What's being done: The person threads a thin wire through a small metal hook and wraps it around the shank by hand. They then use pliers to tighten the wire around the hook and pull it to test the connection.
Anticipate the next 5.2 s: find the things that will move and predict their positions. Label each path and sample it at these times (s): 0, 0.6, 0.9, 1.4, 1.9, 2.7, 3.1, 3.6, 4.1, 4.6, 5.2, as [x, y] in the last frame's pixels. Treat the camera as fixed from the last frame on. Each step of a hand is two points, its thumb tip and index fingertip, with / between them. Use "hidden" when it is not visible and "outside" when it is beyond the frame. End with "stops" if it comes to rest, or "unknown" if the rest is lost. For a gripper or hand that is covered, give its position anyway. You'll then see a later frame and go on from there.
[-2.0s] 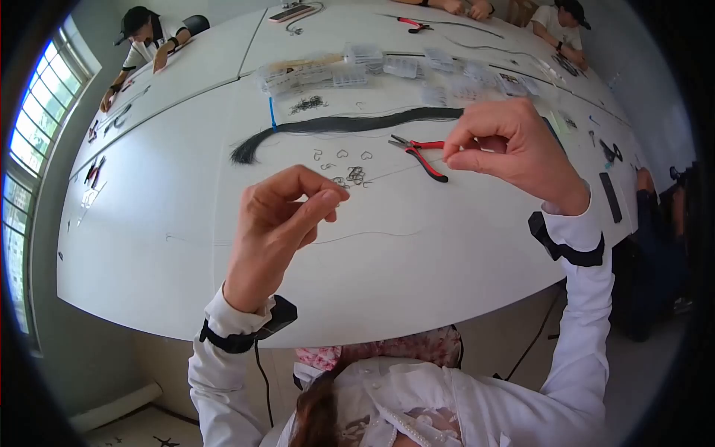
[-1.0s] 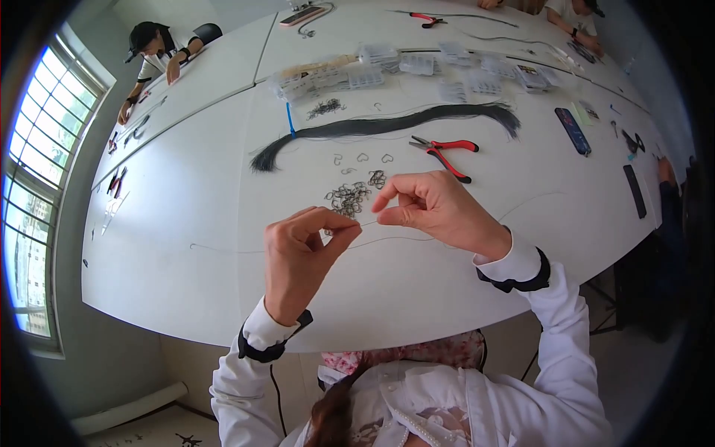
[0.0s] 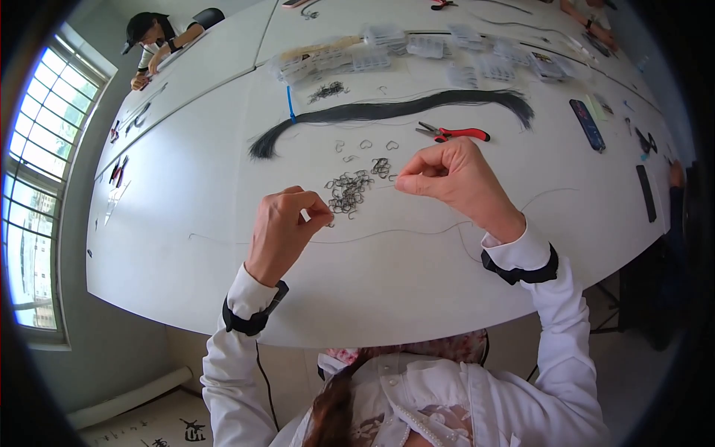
thin dark wire strand: [460, 227] [453, 225] [454, 226] [449, 227] [449, 229] [445, 231] [443, 230] [442, 231] [442, 233] [442, 235] [422, 238]
left hand: [325, 220]/[323, 214] [327, 219]/[323, 210] [320, 211]/[317, 199] [327, 206]/[323, 197] [320, 215]/[321, 201] [324, 206]/[325, 186] [327, 202]/[326, 185] [327, 200]/[335, 191] [330, 202]/[333, 192] [327, 204]/[330, 198] [327, 206]/[320, 181]
right hand: [400, 183]/[404, 187] [390, 171]/[394, 173] [390, 172]/[396, 174] [390, 178]/[395, 178] [388, 179]/[395, 181] [384, 183]/[393, 185] [385, 185]/[392, 187] [380, 188]/[386, 190] unknown

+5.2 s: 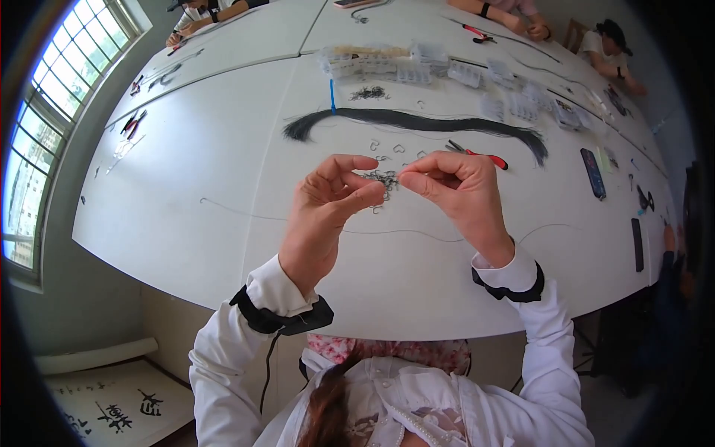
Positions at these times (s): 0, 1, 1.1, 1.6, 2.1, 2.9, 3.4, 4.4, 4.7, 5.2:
thin dark wire strand: [456, 232] [473, 232] [475, 230] [419, 172] [409, 169] [445, 174] [452, 169] [435, 182] [431, 187] [430, 189]
small metal fishing hook: [380, 184] [406, 174] [406, 173] [414, 164] [406, 164] [441, 179] [439, 192] [440, 185] [429, 187] [428, 187]
left hand: [379, 187]/[374, 165] [403, 179]/[397, 185] [402, 175]/[397, 182] [404, 160]/[405, 167] [398, 160]/[400, 170] [440, 181]/[433, 189] [432, 187]/[428, 197] [407, 183]/[411, 197] [413, 170]/[424, 186] [427, 187]/[422, 195]
right hand: [404, 180]/[405, 181] [426, 170]/[429, 164] [431, 167]/[434, 162] [441, 178]/[436, 164] [423, 183]/[425, 172] [452, 172]/[454, 162] [453, 178]/[448, 154] [454, 178]/[461, 174] [444, 186]/[449, 180] [438, 188]/[445, 178]

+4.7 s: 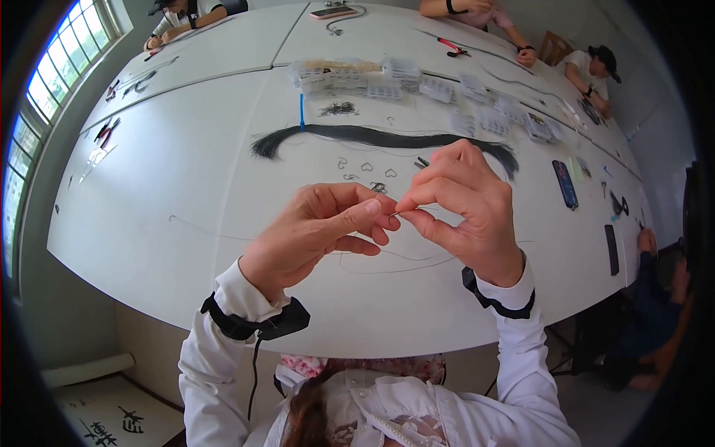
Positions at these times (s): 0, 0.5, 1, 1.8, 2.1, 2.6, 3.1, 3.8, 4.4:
thin dark wire strand: [397, 215] [395, 217] [394, 214] [393, 225] [394, 230] [399, 234] [393, 243] [389, 237] [327, 259]
small metal fishing hook: [394, 215] [394, 215] [387, 216] [385, 227] [385, 232] [387, 235] [389, 242] [385, 236] [359, 203]
left hand: [378, 199]/[390, 213] [392, 216]/[387, 222] [378, 220]/[375, 220] [376, 233]/[371, 233] [378, 238]/[372, 237] [377, 243]/[369, 245] [383, 242]/[378, 248] [380, 241]/[375, 244] [345, 197]/[351, 207]
right hand: [410, 213]/[414, 209] [404, 215]/[410, 207] [403, 223]/[407, 207] [408, 224]/[417, 212] [411, 233]/[416, 215] [405, 250]/[396, 224] [404, 241]/[410, 234] [401, 236]/[405, 225] [329, 268]/[325, 257]

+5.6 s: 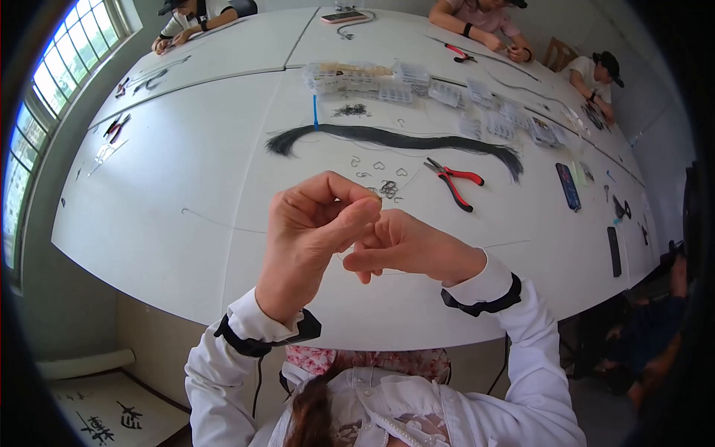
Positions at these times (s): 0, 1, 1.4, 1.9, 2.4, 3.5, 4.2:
thin dark wire strand: [363, 229] [442, 182] [419, 243] [415, 243] [433, 245] [410, 282] [423, 278]
small metal fishing hook: [378, 198] [315, 217] [372, 237] [363, 240] [381, 245] [402, 290] [404, 283]
left hand: [368, 201]/[367, 209] [309, 214]/[306, 224] [359, 243]/[353, 244] [346, 245]/[343, 248] [361, 251]/[358, 254] [391, 295]/[392, 290] [386, 282]/[389, 280]
right hand: [346, 260]/[338, 255] [583, 183]/[579, 170] [482, 195]/[482, 151] [475, 216]/[455, 193] [486, 238]/[487, 165] [401, 283]/[380, 229] [435, 289]/[441, 286]

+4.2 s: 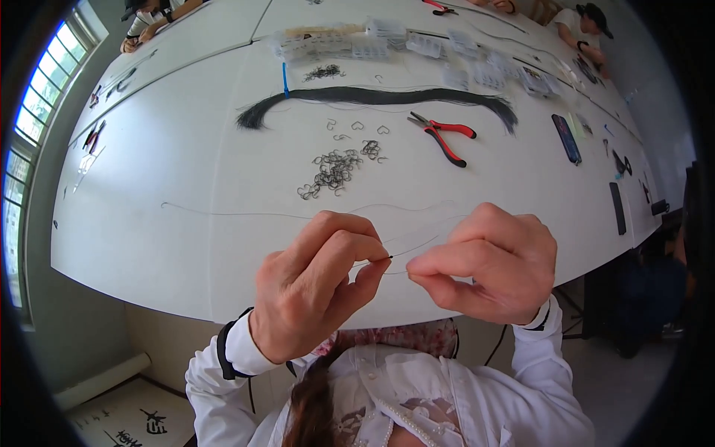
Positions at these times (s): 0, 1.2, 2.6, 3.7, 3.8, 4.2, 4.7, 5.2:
thin dark wire strand: [411, 250] [404, 260] [378, 251] [391, 260] [390, 259] [374, 259] [376, 255] [376, 254]
small metal fishing hook: [390, 257] [377, 265] [373, 254] [368, 264] [369, 264] [371, 261] [373, 256] [373, 256]
left hand: [368, 257]/[370, 256] [353, 270]/[360, 269] [357, 260]/[355, 260] [350, 272]/[348, 268] [348, 273]/[347, 270] [351, 267]/[351, 265] [354, 265]/[350, 257] [356, 265]/[352, 259]
right hand: [427, 263]/[434, 260] [399, 267]/[393, 247] [388, 256]/[390, 252] [386, 274]/[381, 251] [385, 277]/[379, 250] [379, 262]/[383, 258] unknown

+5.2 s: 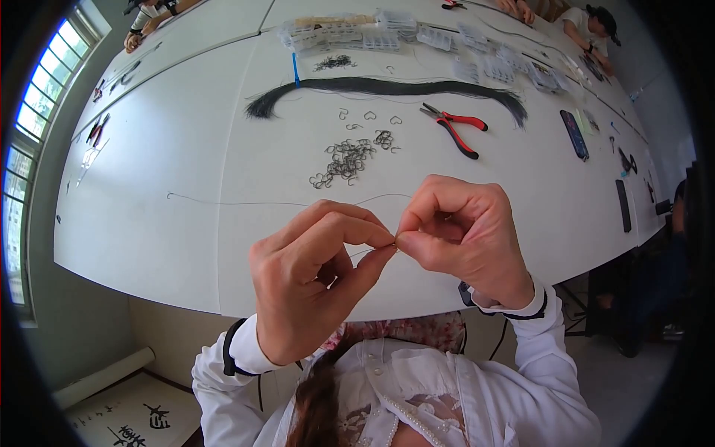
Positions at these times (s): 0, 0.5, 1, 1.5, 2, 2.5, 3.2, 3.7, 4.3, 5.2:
thin dark wire strand: [399, 240] [400, 243] [391, 253] [372, 248] [417, 244] [441, 286] [437, 287] [405, 217] [381, 224] [368, 215]
small metal fishing hook: [395, 242] [387, 247] [386, 254] [363, 221] [411, 266] [419, 280] [416, 276] [404, 265] [401, 265] [398, 262]
left hand: [377, 252]/[374, 245] [365, 251]/[360, 252] [370, 259]/[360, 259] [340, 228]/[338, 230] [382, 268]/[392, 267] [396, 276]/[396, 283] [398, 275]/[395, 278] [377, 265]/[381, 268] [382, 265]/[380, 264] [377, 257]/[378, 264]
right hand: [403, 242]/[413, 242] [410, 246]/[414, 235] [394, 244]/[396, 240] [408, 280]/[403, 270] [436, 224]/[444, 211] [401, 245]/[407, 240] [390, 241]/[390, 238] [406, 242]/[401, 220] [413, 265]/[416, 255] [406, 263]/[407, 254]

